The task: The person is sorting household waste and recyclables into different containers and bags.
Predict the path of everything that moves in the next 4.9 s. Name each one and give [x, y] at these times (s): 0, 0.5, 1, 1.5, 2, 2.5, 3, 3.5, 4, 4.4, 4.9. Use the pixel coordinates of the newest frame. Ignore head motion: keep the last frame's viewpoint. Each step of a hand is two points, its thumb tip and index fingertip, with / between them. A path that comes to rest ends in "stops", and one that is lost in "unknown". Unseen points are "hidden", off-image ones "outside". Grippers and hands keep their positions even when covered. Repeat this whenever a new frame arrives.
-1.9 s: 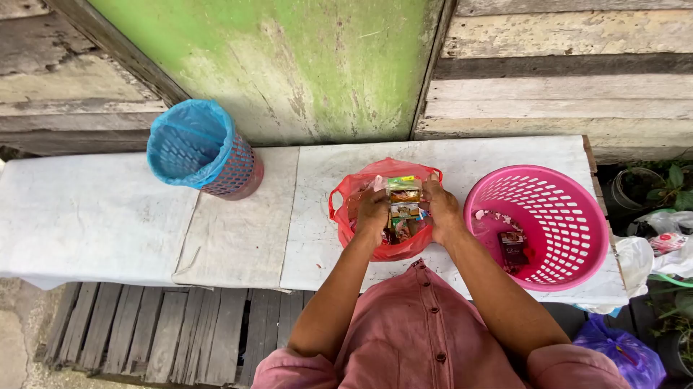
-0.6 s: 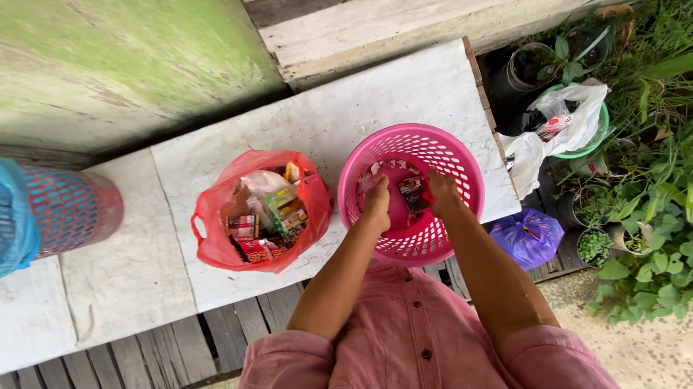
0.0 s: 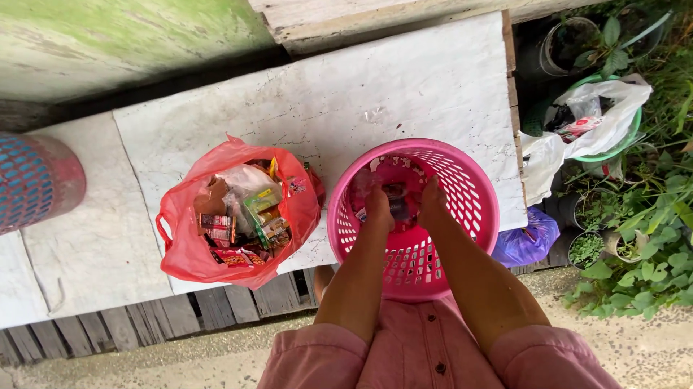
pink perforated basket: [413, 218] [414, 227] [417, 232] [419, 224] [420, 249] [420, 249] [420, 249] [420, 249] [420, 249] [420, 249] [422, 214]
black cigarette pack with red wrappers: [396, 201] [396, 206] [395, 206] [397, 196] [402, 189] [354, 206] [243, 212] [249, 220] stops
left hand: [375, 185]/[386, 190] [371, 189]/[380, 200] [374, 189]/[380, 197] [376, 180]/[381, 187] [370, 178]/[379, 178] [283, 230]/[321, 210] [142, 265]/[194, 240] [160, 258]/[192, 238] [262, 260]/[300, 233] [360, 202]/[358, 192] [352, 189]/[352, 188]
right hand: [435, 175]/[424, 182] [422, 186]/[420, 200] [425, 183]/[418, 198] [434, 172]/[418, 179] [460, 194]/[415, 192] [396, 274]/[356, 242] [221, 249]/[224, 237] [234, 229]/[249, 221] [392, 236]/[357, 224] [411, 188]/[406, 186] [392, 169]/[390, 157]

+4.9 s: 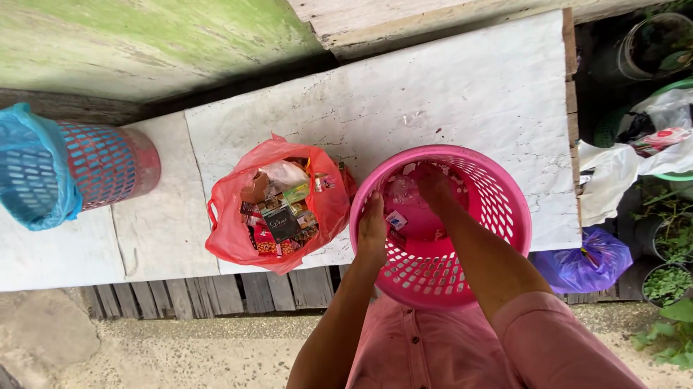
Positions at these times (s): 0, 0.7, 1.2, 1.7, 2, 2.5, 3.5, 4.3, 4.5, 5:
pink perforated basket: [441, 225] [443, 219] [437, 215] [429, 213] [425, 223] [427, 233] [414, 289] stops
handful of dark sachets and clear plastic scraps: [404, 192] [394, 203] [397, 208] [413, 213] [409, 210] [406, 216] [385, 263] [203, 304] [199, 319] [199, 319]
left hand: [373, 195]/[375, 194] [376, 183]/[381, 180] [372, 182]/[381, 180] [400, 172]/[403, 192] [390, 187]/[397, 196] [397, 195]/[403, 201] [378, 190]/[401, 195] [229, 217]/[261, 208] [237, 201]/[259, 192] [270, 223]/[314, 205]
right hand: [420, 176]/[419, 164] [404, 192]/[398, 181] [411, 218]/[412, 206] [426, 206]/[437, 185] [426, 225]/[438, 197] [420, 201]/[412, 207] [426, 217]/[400, 208] [264, 219]/[265, 216] [275, 214]/[276, 212] [360, 206]/[347, 207]

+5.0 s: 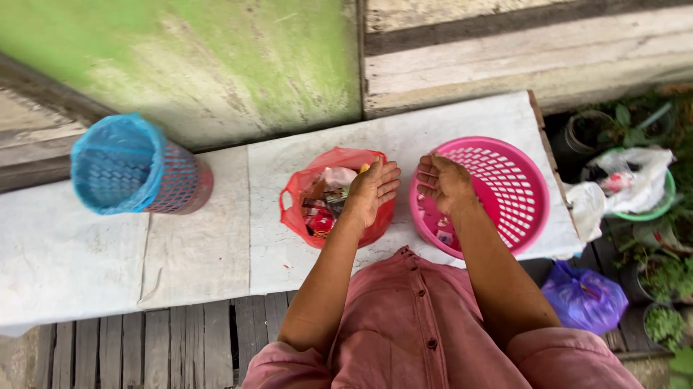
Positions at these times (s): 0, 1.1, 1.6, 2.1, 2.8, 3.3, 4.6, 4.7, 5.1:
red plastic bag: [335, 200] [335, 200] [335, 200] [335, 200] [335, 200] [335, 200] [337, 190] [333, 184] [332, 197]
pink perforated basket: [480, 198] [455, 232] [457, 239] [462, 233] [475, 191] stops
small white-blue packet with scraps: [444, 237] [435, 230] [434, 228] [443, 214] [460, 180] [363, 178] [310, 194] stops
left hand: [377, 157]/[393, 165] [417, 209]/[420, 217] [423, 208]/[425, 220] [423, 197]/[432, 215] [446, 163]/[453, 179] [349, 152]/[364, 157] [271, 183]/[271, 184] [273, 185]/[271, 185] [330, 209]/[321, 205]
right hand: [435, 155]/[422, 161] [451, 208]/[444, 215] [447, 219]/[437, 222] [456, 198]/[441, 204] [484, 163]/[457, 173] [389, 146]/[373, 159] [382, 137]/[384, 128] [376, 136]/[379, 127] [332, 151]/[333, 137]

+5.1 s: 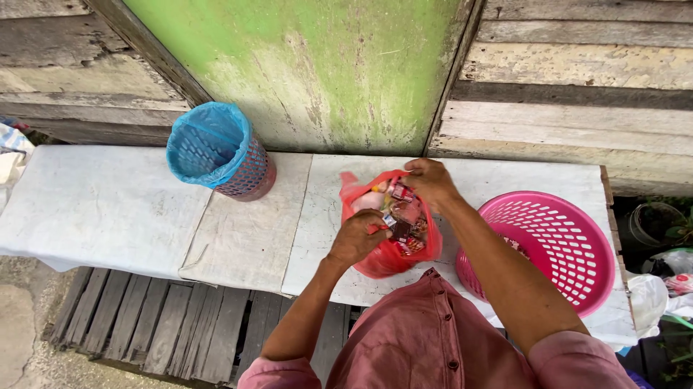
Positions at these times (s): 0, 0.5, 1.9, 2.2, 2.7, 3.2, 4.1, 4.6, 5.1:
red plastic bag: [390, 224] [394, 237] [399, 244] [396, 246] [394, 245] [394, 245] [370, 237] [394, 255] [396, 244]
left hand: [390, 233]/[382, 227] [382, 221]/[384, 218] [398, 244]/[393, 227] [392, 252]/[387, 225] [386, 249]/[371, 232] [381, 240]/[375, 227] [329, 224]/[322, 224] [363, 263]/[363, 251] [396, 272]/[395, 267]
right hand: [403, 181]/[406, 170] [386, 215]/[385, 210] [408, 239]/[408, 247] [400, 247]/[402, 255] [391, 249]/[391, 242] [389, 244]/[393, 240] [416, 239]/[419, 242] [411, 239]/[412, 245] [391, 229]/[396, 237]

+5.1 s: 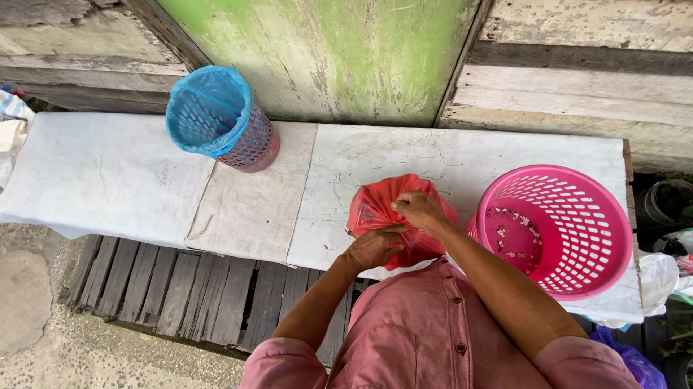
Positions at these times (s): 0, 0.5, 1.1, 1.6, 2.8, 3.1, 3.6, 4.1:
red plastic bag: [400, 219] [397, 235] [393, 240] [392, 243] [385, 248] [386, 233] [453, 151] [691, 250]
left hand: [400, 248]/[399, 242] [395, 217]/[395, 220] [366, 219]/[380, 223] [384, 244]/[374, 213] [357, 222]/[353, 222] [367, 214]/[363, 208] [458, 153]/[451, 129] outside
right hand: [395, 204]/[400, 212] [408, 225]/[406, 221] [396, 232]/[401, 230] [394, 234]/[393, 230] [429, 237]/[425, 247] [425, 227]/[423, 233] [566, 216]/[540, 199] outside

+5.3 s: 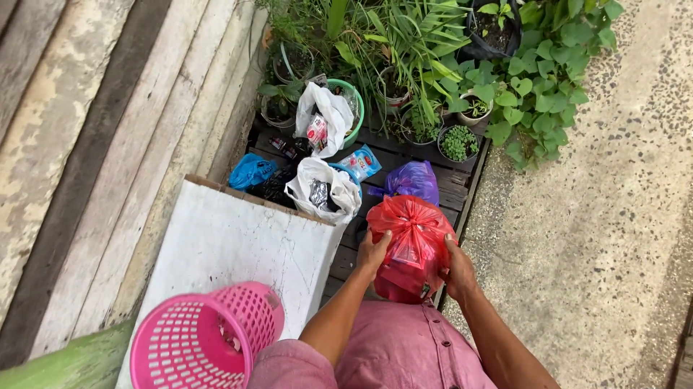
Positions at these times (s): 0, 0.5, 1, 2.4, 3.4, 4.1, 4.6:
red plastic bag: [409, 246] [407, 177] [385, 138] stops
black plastic bag: [277, 186] [277, 186] [277, 186] [277, 186] [277, 186] [266, 194] [256, 163]
left hand: [389, 232]/[376, 225] [383, 168]/[366, 164] [382, 186]/[363, 187] [325, 224]/[335, 222] [269, 170]/[259, 169] [266, 182]/[255, 179] [259, 180]/[243, 173]
right hand: [450, 237]/[444, 242] [450, 167]/[441, 173] [440, 168]/[435, 178] [364, 186]/[359, 194] [280, 156]/[282, 159] [279, 182]/[273, 179] [279, 173]/[270, 169]

